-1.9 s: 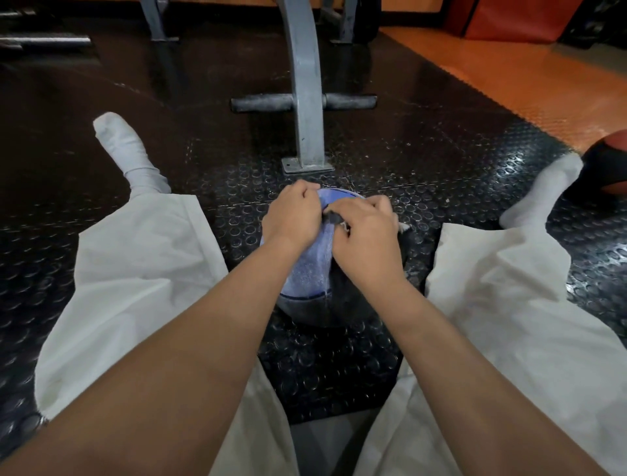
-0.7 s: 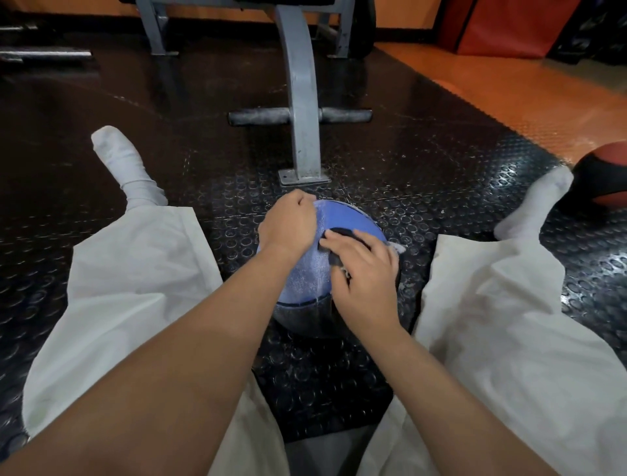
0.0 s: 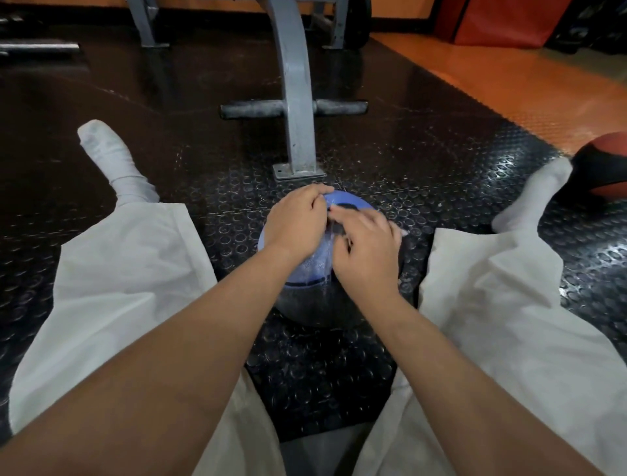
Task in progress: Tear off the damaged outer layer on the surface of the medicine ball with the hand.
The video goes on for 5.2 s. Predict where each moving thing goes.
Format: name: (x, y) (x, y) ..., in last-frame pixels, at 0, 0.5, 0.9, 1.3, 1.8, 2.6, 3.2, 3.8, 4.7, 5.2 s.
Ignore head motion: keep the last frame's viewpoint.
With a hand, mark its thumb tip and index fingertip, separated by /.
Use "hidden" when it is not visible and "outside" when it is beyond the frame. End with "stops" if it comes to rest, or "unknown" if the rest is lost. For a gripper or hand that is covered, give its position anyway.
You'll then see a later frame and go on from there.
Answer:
blue and gray medicine ball: (325, 259) (327, 257) (325, 254) (325, 254) (317, 251) (316, 250) (313, 250) (313, 254) (332, 263) (331, 263)
dark gray cloth: (358, 231) (357, 246) (357, 241) (355, 224) (347, 224) (347, 228) (346, 255) (347, 212) (366, 225) (358, 244)
left hand: (315, 192)/(331, 185) (305, 191)/(324, 184) (303, 188)/(324, 183) (307, 186)/(323, 182) (309, 182)/(312, 185) (297, 182)/(309, 180) (289, 184)/(300, 184) (287, 191)/(302, 194) (325, 202)/(335, 197) (319, 194)/(334, 190)
right hand: (343, 230)/(327, 211) (334, 256)/(315, 236) (330, 253)/(313, 235) (333, 220)/(317, 203) (324, 226)/(308, 210) (326, 239)/(303, 230) (317, 273)/(296, 257) (318, 180)/(321, 185) (348, 200)/(343, 196) (338, 233)/(330, 223)

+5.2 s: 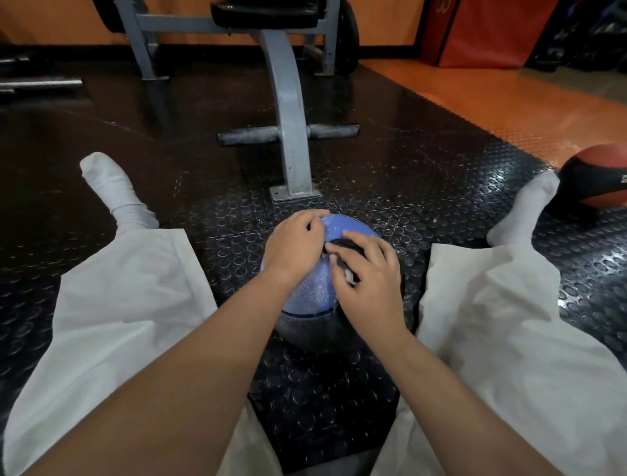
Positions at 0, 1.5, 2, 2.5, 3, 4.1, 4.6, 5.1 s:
blue and gray medicine ball: (329, 283) (317, 287) (319, 284) (323, 282) (325, 280) (335, 301) (333, 307) (330, 308)
dark gray cloth: (355, 263) (345, 245) (348, 247) (349, 243) (352, 255) (359, 292) (351, 300) (355, 295)
left hand: (315, 216)/(329, 211) (285, 220)/(306, 215) (286, 218)/(307, 215) (291, 215)/(312, 214) (297, 214)/(316, 213) (313, 221)/(328, 221) (298, 232)/(319, 225) (298, 234)/(319, 227)
right hand: (335, 254)/(326, 244) (312, 222)/(309, 221) (320, 231)/(316, 228) (325, 226)/(321, 225) (327, 245)/(323, 241) (331, 260)/(328, 250) (330, 241)/(328, 240) (335, 237)/(333, 236)

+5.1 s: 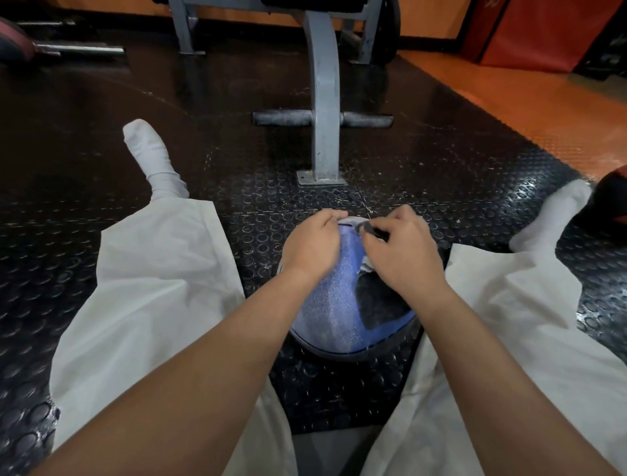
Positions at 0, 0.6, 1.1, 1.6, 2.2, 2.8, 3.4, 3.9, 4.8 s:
blue and gray medicine ball: (351, 290) (355, 288) (352, 288) (352, 287) (354, 294) (355, 289) (353, 283) (358, 284) (358, 273)
dark gray cloth: (377, 280) (387, 285) (380, 288) (377, 290) (374, 282) (371, 278) (368, 268) (374, 276) (377, 254)
left hand: (328, 216)/(349, 211) (338, 213)/(356, 209) (331, 214)/(351, 211) (329, 215)/(351, 210) (334, 224)/(359, 218) (332, 218)/(356, 214) (329, 215)/(352, 213) (344, 216)/(370, 217) (345, 206)/(364, 206)
right hand: (365, 221)/(361, 221) (369, 229)/(367, 227) (360, 237)/(355, 234) (359, 237)/(357, 234) (360, 224)/(348, 220) (360, 220)/(353, 214) (353, 210)/(349, 208) (367, 225)/(360, 223) (370, 210)/(374, 199)

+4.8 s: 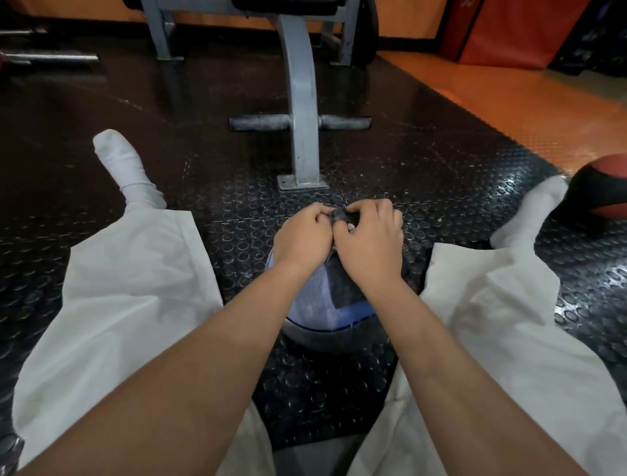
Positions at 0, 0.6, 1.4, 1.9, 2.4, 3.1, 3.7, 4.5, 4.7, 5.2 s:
blue and gray medicine ball: (335, 280) (334, 272) (330, 268) (328, 263) (327, 259) (329, 266) (340, 271) (318, 274) (317, 272) (313, 279)
dark gray cloth: (353, 260) (351, 247) (354, 258) (354, 245) (363, 264) (380, 256) (405, 288) (377, 319) (384, 273) (363, 269)
left hand: (319, 212)/(338, 212) (307, 206)/(324, 204) (299, 202)/(305, 200) unknown
right hand: (343, 216)/(347, 204) (335, 210)/(334, 206) (331, 270)/(333, 246) (343, 212)/(341, 202) (337, 261)/(337, 240) (381, 214)/(374, 207) (399, 242)/(392, 249) (381, 279)/(355, 280) (373, 242)/(363, 238) (358, 252)/(353, 236)

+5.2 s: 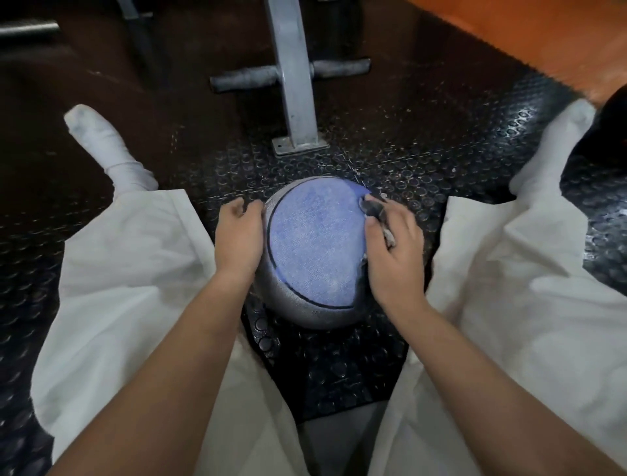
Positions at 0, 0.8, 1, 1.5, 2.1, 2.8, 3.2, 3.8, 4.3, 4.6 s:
blue and gray medicine ball: (321, 252) (325, 269) (329, 269) (329, 271) (328, 271) (324, 270) (329, 272) (326, 268) (326, 263) (325, 255)
dark gray cloth: (376, 237) (365, 270) (373, 264) (377, 263) (367, 258) (362, 256) (366, 261) (380, 262) (371, 251) (359, 231)
left hand: (261, 197)/(250, 201) (313, 196)/(305, 180) (331, 197)/(320, 178) (330, 198)/(321, 180) (323, 194)/(323, 181) (295, 194)/(312, 183) (302, 198)/(318, 185) (308, 197)/(317, 182) (328, 187)/(331, 189) (326, 192)/(325, 175)
right hand: (369, 218)/(362, 200) (353, 225)/(344, 203) (363, 211)/(354, 197) (363, 208)/(352, 196) (350, 200)/(342, 200) (335, 201)/(325, 201) (343, 204)/(332, 199) (363, 208)/(356, 196) (364, 242)/(363, 235) (346, 175)/(347, 170)

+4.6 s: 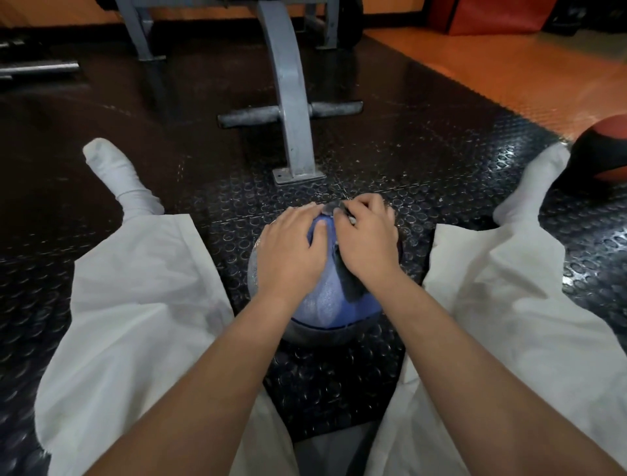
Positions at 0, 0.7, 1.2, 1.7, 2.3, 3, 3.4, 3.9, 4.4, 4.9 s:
blue and gray medicine ball: (320, 275) (312, 271) (296, 274) (302, 276) (301, 271) (310, 259) (307, 256) (303, 256) (307, 256) (314, 253)
dark gray cloth: (352, 253) (341, 253) (322, 250) (330, 251) (327, 248) (341, 243) (333, 235) (335, 238) (333, 241) (350, 246)
left hand: (322, 218)/(321, 202) (295, 210)/(300, 197) (269, 219)/(275, 204) (281, 223)/(284, 207) (279, 213)/(282, 200) (300, 194)/(300, 189) (294, 193)/(295, 191) (284, 189)/(287, 191) (290, 189)/(292, 197) (310, 184)/(309, 190)
right hand: (340, 203)/(340, 198) (328, 212)/(322, 201) (299, 205)/(292, 198) (299, 199)/(293, 194) (305, 200)/(301, 190) (330, 223)/(327, 209) (329, 201)/(330, 197) (325, 206)/(312, 205) (312, 224)/(312, 218) (336, 227)/(330, 219)

